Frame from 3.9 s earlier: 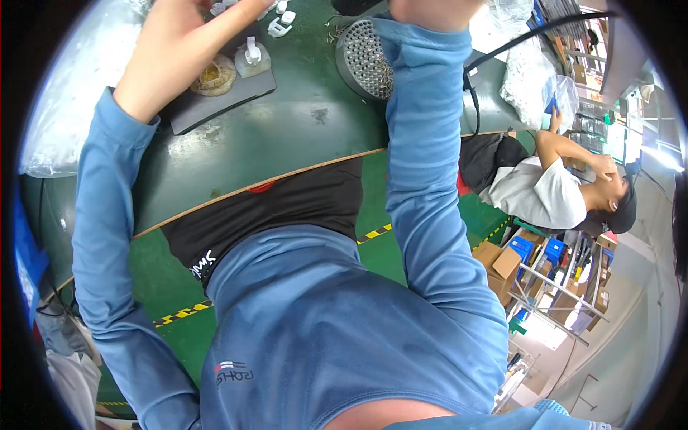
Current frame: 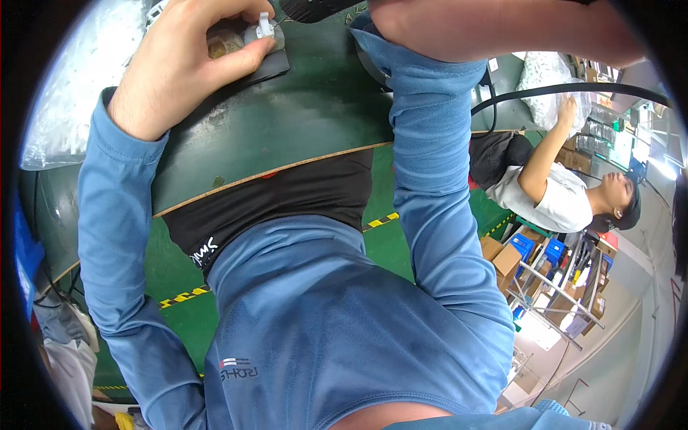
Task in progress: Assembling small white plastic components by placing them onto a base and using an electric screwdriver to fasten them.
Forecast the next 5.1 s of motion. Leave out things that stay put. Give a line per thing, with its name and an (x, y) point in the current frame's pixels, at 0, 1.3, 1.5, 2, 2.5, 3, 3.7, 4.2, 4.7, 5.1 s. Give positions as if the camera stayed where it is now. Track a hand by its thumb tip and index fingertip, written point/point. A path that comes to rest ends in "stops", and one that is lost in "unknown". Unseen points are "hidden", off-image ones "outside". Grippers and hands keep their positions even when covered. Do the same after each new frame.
black electric screwdriver: hidden (309, 5) outside outside outside (540, 12) (542, 13) (539, 13) outside outside
left hand: (270, 40)/(265, 13) (262, 49)/(254, 24) (261, 50)/(258, 23) (261, 46)/(261, 7) (321, 12)/outside (323, 6)/outside (328, 17)/(324, 3) (319, 8)/outside (297, 32)/outside (264, 35)/outside

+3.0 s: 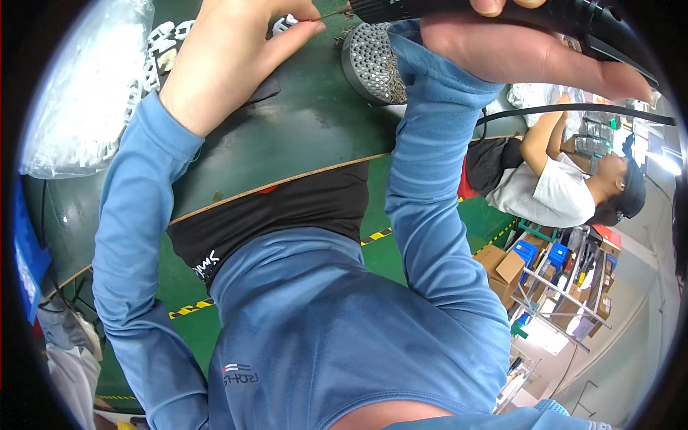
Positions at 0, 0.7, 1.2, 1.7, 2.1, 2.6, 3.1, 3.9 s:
black electric screwdriver: (505, 11) (505, 11) (503, 12) outside (309, 10) outside outside outside
white plastic clip assembly: (253, 54) (253, 54) (253, 54) (253, 54) (253, 54) (270, 37) (261, 38) (273, 37)
left hand: (308, 26)/(304, 21) (314, 37)/(309, 23) (304, 29)/(303, 15) (285, 52)/outside (257, 56)/(245, 20) (276, 48)/(256, 27) (272, 46)/(261, 22) (281, 46)/(268, 27)

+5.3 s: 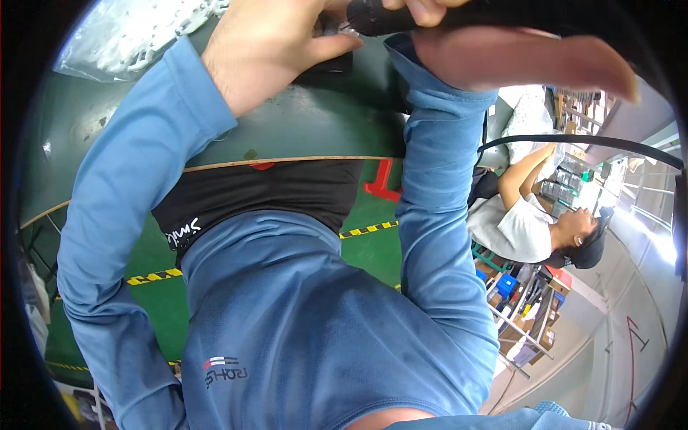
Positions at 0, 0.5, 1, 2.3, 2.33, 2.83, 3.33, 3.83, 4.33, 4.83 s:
black electric screwdriver: (484, 12) (521, 24) outside (466, 3) stops
white plastic clip assembly: (346, 28) outside hidden hidden hidden hidden hidden hidden hidden hidden
small white plastic cap: hidden hidden hidden hidden hidden outside (349, 24) (331, 32) stops
left hand: (347, 35)/(354, 15) outside unknown

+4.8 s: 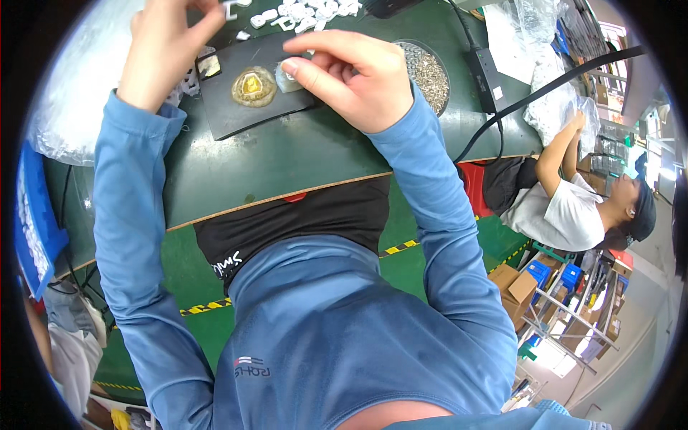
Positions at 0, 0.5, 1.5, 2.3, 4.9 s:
black electric screwdriver: (389, 6) hidden hidden (376, 33) hidden
white plastic clip: (232, 8) (309, 53) (302, 62) (302, 62) (294, 61)
left hand: (219, 20)/(208, 21) (276, 5)/(272, 4) (280, 24)/(276, 24) (276, 24)/(274, 14) (287, 78)/(288, 49)
right hand: (286, 71)/(286, 50) (292, 80)/(294, 46) (463, 2)/outside (557, 3)/outside unknown

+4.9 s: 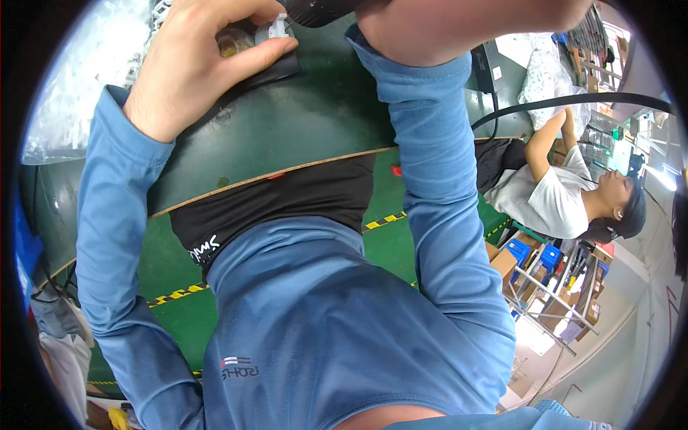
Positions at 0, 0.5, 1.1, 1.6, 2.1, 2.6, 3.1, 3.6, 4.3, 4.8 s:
black electric screwdriver: hidden hidden (425, 8) (395, 7) (382, 7) (526, 17) (521, 21) (505, 9) outside outside
left hand: (269, 45)/(273, 12) (261, 44)/(264, 17) (269, 47)/(272, 15) (261, 48)/(266, 9) (281, 33)/outside (290, 39)/outside (287, 31)/(280, 17) (285, 39)/(287, 6) (278, 44)/(276, 9) (272, 27)/(266, 10)

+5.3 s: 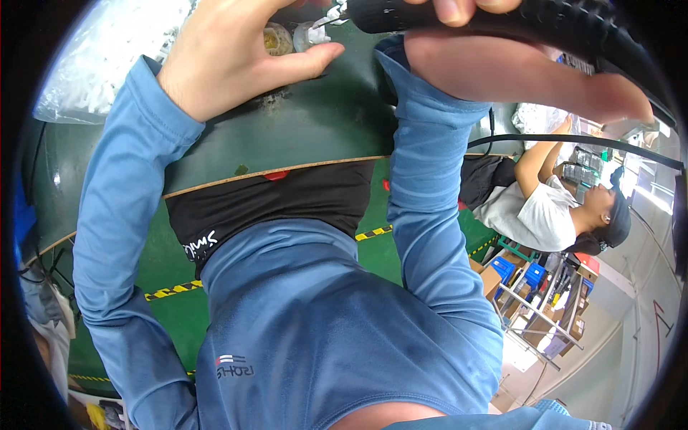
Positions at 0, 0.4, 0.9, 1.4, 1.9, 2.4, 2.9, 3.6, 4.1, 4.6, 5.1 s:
black electric screwdriver: (511, 17) (482, 4) outside outside outside outside outside outside stops
white plastic clip: (317, 30) (312, 27) (302, 31) (304, 32) (306, 34) (308, 35) hidden hidden hidden hidden hidden
small white plastic cap: hidden hidden hidden hidden hidden hidden hidden outside outside outside (304, 35)
left hand: (319, 35)/outside (315, 43)/(314, 12) (317, 41)/(319, 15) (326, 41)/(337, 10) (338, 41)/(347, 4) (311, 46)/(313, 18) unknown

